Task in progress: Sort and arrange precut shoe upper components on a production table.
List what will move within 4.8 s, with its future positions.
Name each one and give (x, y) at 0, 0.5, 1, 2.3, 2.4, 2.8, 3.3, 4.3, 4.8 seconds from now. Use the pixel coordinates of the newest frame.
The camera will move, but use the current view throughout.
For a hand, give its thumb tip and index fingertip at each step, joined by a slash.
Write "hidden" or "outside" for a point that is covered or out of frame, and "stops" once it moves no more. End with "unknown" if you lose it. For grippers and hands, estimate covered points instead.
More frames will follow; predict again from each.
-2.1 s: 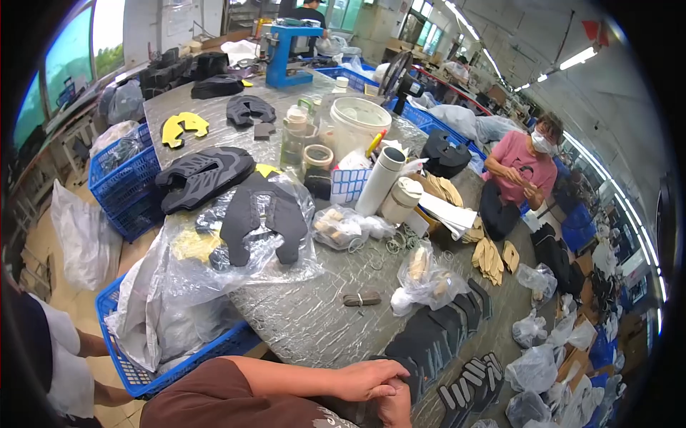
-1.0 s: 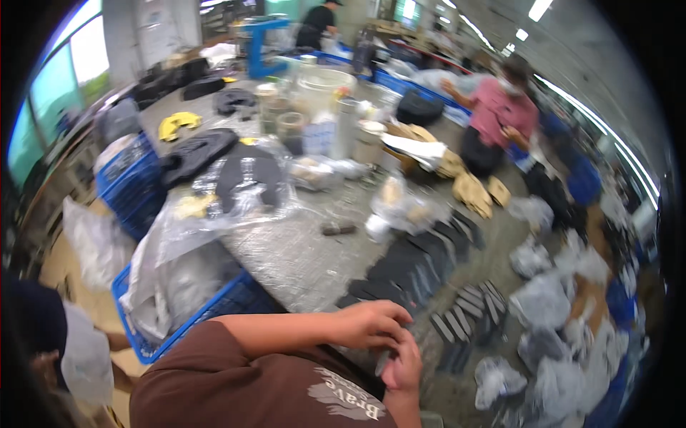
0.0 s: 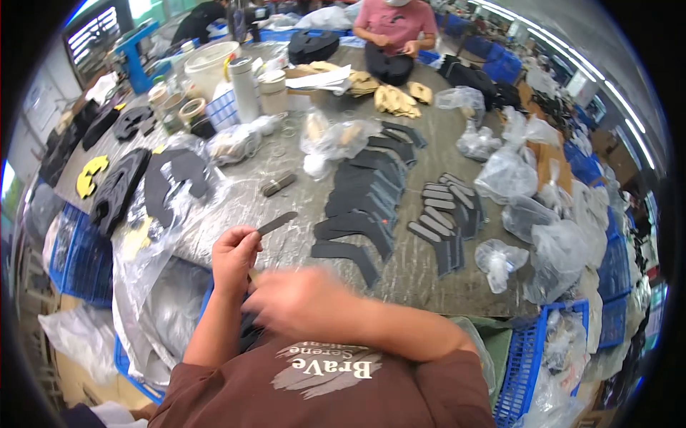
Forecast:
black curved shoe piece: (352, 254) (351, 257) (355, 257) (441, 241) (441, 241) (441, 241) (441, 241) (441, 241) hidden
black curved shoe piece: (359, 224) (359, 224) (359, 224) (359, 224) (359, 224) (359, 224) (359, 224) (353, 255) (445, 244)
grey adhesive strip: (277, 223) (331, 250) (331, 258) (424, 227) (424, 227) (424, 227) (424, 227) (424, 227) hidden
grey adhesive strip: hidden hidden hidden hidden hidden hidden (329, 239) (335, 252) (429, 234)
bunch of tan-backed strips: (253, 275) (284, 285) (285, 292) hidden hidden hidden (289, 283) hidden hidden
wad of tan backing papers: hidden hidden hidden hidden hidden (354, 275) (389, 265) hidden hidden
left hand: (254, 236)/(254, 234) (308, 252)/(309, 251) (309, 261)/(308, 263) (354, 262)/(352, 243) (366, 284)/(363, 243) (360, 279)/(363, 248) (302, 249)/(301, 251) (313, 252)/(311, 250) (331, 278)/(335, 266)
right hand: (268, 322)/(255, 309) (359, 279)/(359, 269) (358, 286)/(358, 282) (358, 276)/(358, 270) (337, 281)/(341, 278) (333, 278)/(334, 283) (401, 249)/(404, 246) (355, 278)/(356, 273) (448, 249)/(454, 238)

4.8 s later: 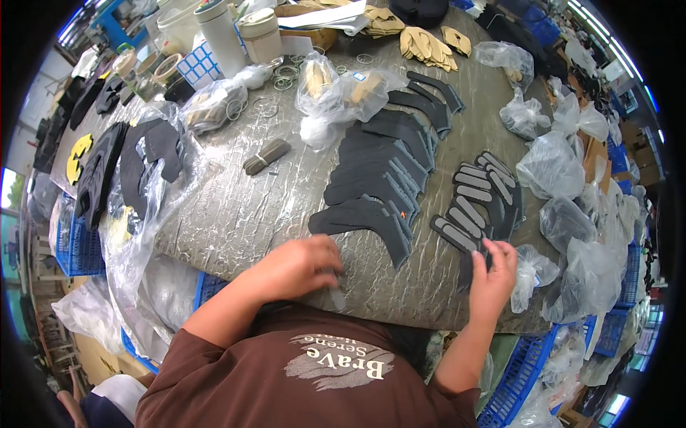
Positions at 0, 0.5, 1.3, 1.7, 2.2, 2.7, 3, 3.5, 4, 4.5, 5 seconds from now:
black curved shoe piece: (361, 230) (358, 246) (356, 258) (356, 258) (356, 258) (356, 258) (366, 257) (365, 253) (365, 252) (471, 249) (467, 251)
grey adhesive strip: (337, 296) (330, 272) (329, 291) (328, 297) (330, 300) (329, 250) (341, 253) (340, 255) (342, 254) (456, 226) (456, 227)
bunch of tan-backed strips: hidden hidden (294, 308) (296, 311) (300, 314) (278, 294) (285, 291) (285, 292) (293, 306) (305, 322) hidden
wad of tan backing papers: hidden hidden (371, 284) (370, 290) (367, 295) (403, 269) hidden hidden hidden hidden hidden
left hand: (331, 282)/(337, 268) (311, 272)/(318, 262) (341, 270)/(353, 266) (342, 278)/(355, 273) (342, 281)/(355, 277) (303, 261)/(305, 250) (317, 251)/(317, 250) (317, 253)/(315, 254) (318, 253)/(316, 249) (329, 282)/(342, 285) (343, 318)/(360, 247)
right hand: (477, 256)/(486, 245) (368, 270)/(372, 254) (347, 283)/(342, 283) (348, 288)/(342, 289) (348, 287)/(345, 286) (418, 249)/(421, 250) (363, 278)/(366, 273) (366, 280)/(365, 274) (366, 279)/(366, 269) (476, 252)/(482, 244) (344, 284)/(342, 281)

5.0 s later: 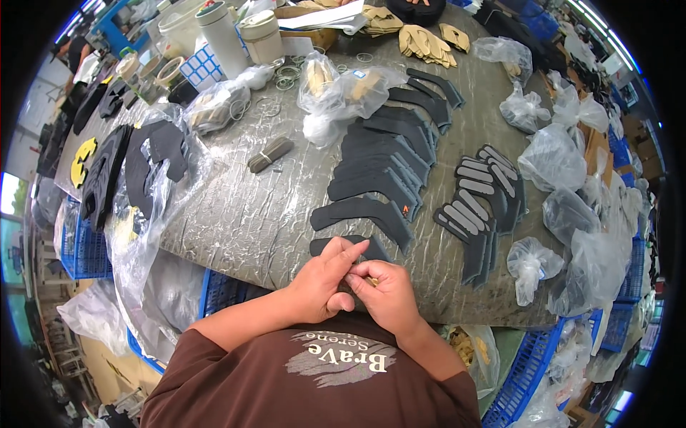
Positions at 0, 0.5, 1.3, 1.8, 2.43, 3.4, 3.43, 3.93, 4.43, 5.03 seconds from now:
black curved shoe piece: (368, 246) (368, 246) (367, 245) (363, 244) (435, 244) (471, 249) stops
black curved shoe piece: (370, 210) (370, 210) (370, 210) (370, 210) (372, 209) (324, 244) (324, 244) (348, 248) (371, 251) (367, 252)
grey adhesive strip: hidden (356, 292) (340, 244) (339, 243) (421, 233) (458, 229) stops
grey adhesive strip: hidden hidden hidden hidden hidden hidden hidden (354, 295) (344, 246) (344, 246)
left hand: (348, 311)/(364, 241) (351, 266)/(362, 243) (316, 246)/(314, 246) (319, 242)/(316, 242) (346, 231)/(349, 217) (361, 317)/(362, 236) (361, 317)/(363, 236) (352, 278)/(361, 263) (320, 244)/(316, 246) (321, 244)/(318, 244)
right hand: (348, 278)/(347, 276) (362, 275)/(356, 276) (366, 271)/(364, 260) (365, 268)/(363, 260) (441, 255)/(445, 241) (342, 280)/(338, 280) (341, 280)/(338, 280) (362, 271)/(361, 273) (371, 270)/(373, 261) (371, 272)/(369, 266)

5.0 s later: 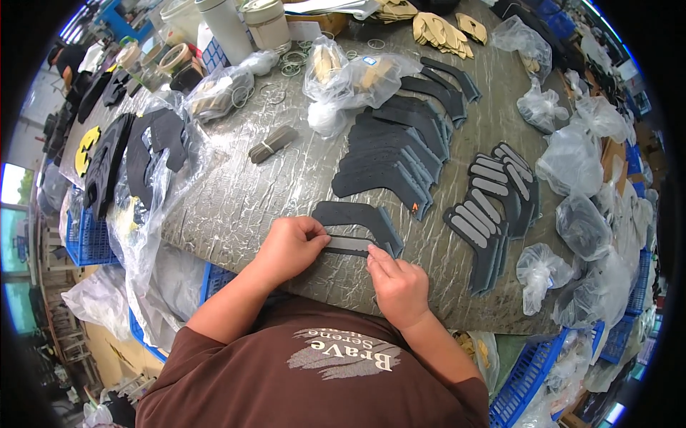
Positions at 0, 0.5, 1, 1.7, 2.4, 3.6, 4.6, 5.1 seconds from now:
black curved shoe piece: (372, 250) (436, 248) (483, 253) (483, 253) (483, 253) (483, 253) (483, 253) hidden
black curved shoe piece: (362, 215) (370, 216) (350, 231) (350, 231) (350, 231) (366, 247) (357, 250) (461, 252)
black curved shoe piece: hidden hidden (360, 227) (360, 227) (360, 227) (360, 227) (360, 227) (376, 254)
grey adhesive strip: (347, 244) (417, 233) (470, 231) (470, 231) (470, 231) (470, 231) (470, 231) hidden
grey adhesive strip: hidden hidden hidden hidden (347, 262) (337, 239) (338, 242) (438, 236)
left hand: (325, 239)/(321, 239) (338, 237)/(340, 227) (372, 321)/(384, 241) (326, 258)/(365, 217) (337, 276)/(372, 227) (310, 234)/(312, 233) (317, 239)/(313, 237) (348, 236)/(353, 221)
right hand: (375, 271)/(373, 264) (440, 253)/(444, 245) (350, 280)/(350, 276) (353, 273)/(350, 271) (347, 272)/(347, 272) (369, 271)/(364, 259) (366, 268)/(365, 261) (449, 252)/(455, 243)

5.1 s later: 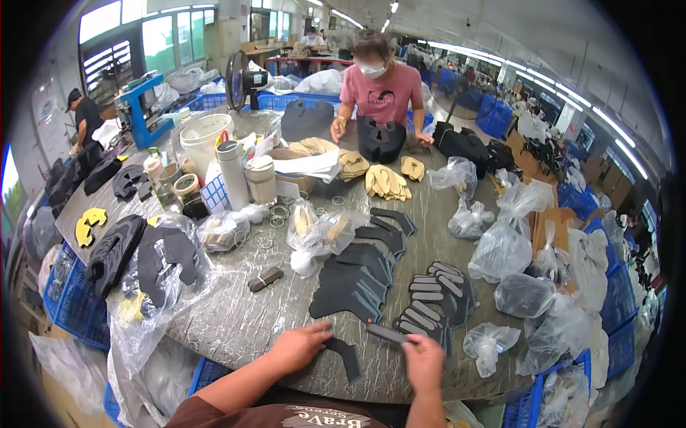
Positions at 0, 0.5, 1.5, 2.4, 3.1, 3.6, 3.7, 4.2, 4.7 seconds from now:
black curved shoe piece: (407, 341) (428, 343) (428, 343) (428, 343) hidden hidden hidden hidden hidden
black curved shoe piece: (343, 350) (327, 355) stops
grey adhesive strip: (388, 334) (412, 330) (412, 330) (412, 330) hidden hidden hidden hidden hidden
grey adhesive strip: hidden hidden hidden (346, 336) (302, 333) (294, 302) (286, 302) (296, 298) (280, 301)
bunch of tan-backed strips: hidden hidden hidden hidden (277, 351) (270, 345) (267, 345) (275, 340) (261, 346)
left hand: (321, 345)/(324, 334) (351, 382)/(352, 337) (348, 380)/(351, 341) (324, 340)/(321, 337) (286, 317)/(287, 319) (278, 310)/(278, 309) (275, 310)/(276, 308) (282, 307)/(281, 307) (268, 311)/(267, 309)
right hand: (401, 347)/(405, 340) (326, 371)/(324, 361) (327, 369)/(324, 362) (456, 375)/(458, 371) (468, 390)/(483, 386) unknown

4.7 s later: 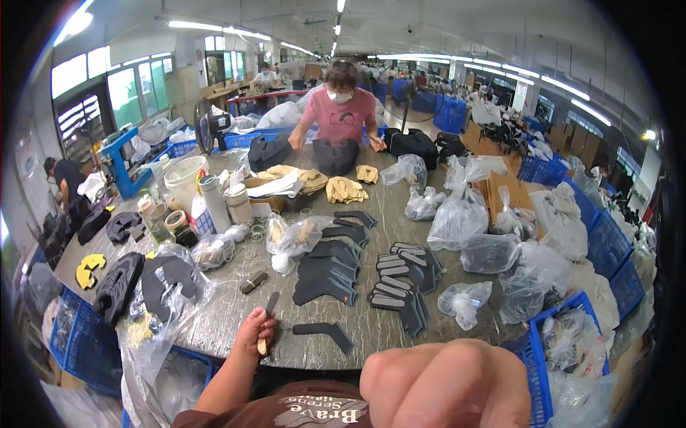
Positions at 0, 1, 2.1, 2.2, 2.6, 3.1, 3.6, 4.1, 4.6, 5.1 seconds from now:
black curved shoe piece: (327, 330) (327, 330) (335, 337) (332, 336) (325, 328) (333, 335) (331, 332) (330, 333) (364, 328) (402, 318)
grey adhesive strip: (271, 303) (272, 305) (284, 312) (284, 313) (288, 308) (314, 336) (315, 332) (314, 333) (348, 326) (387, 309)
bunch of tan-backed strips: (262, 346) (265, 349) (279, 356) (278, 356) (267, 351) (270, 361) (273, 359) hidden hidden hidden
stack of black shoe pieces: (323, 286) (323, 286) (323, 286) (323, 286) (323, 286) (323, 286) (323, 286) (323, 286) (323, 286) (331, 307)
left hand: (263, 313)/(262, 311) (265, 315)/(267, 316) (279, 324)/(282, 324) (277, 322)/(278, 325) (274, 318)/(277, 315) (297, 337)/(297, 338) (298, 335)/(298, 336) (298, 336)/(297, 335) (321, 319)/(319, 307) (329, 327)/(326, 300)
right hand: outside outside (337, 360)/(336, 330) (338, 357)/(335, 330) (341, 346)/(337, 335) (337, 356)/(334, 346) (336, 353)/(332, 344) (335, 355)/(332, 346) (374, 336)/(375, 323) (360, 340)/(359, 322)

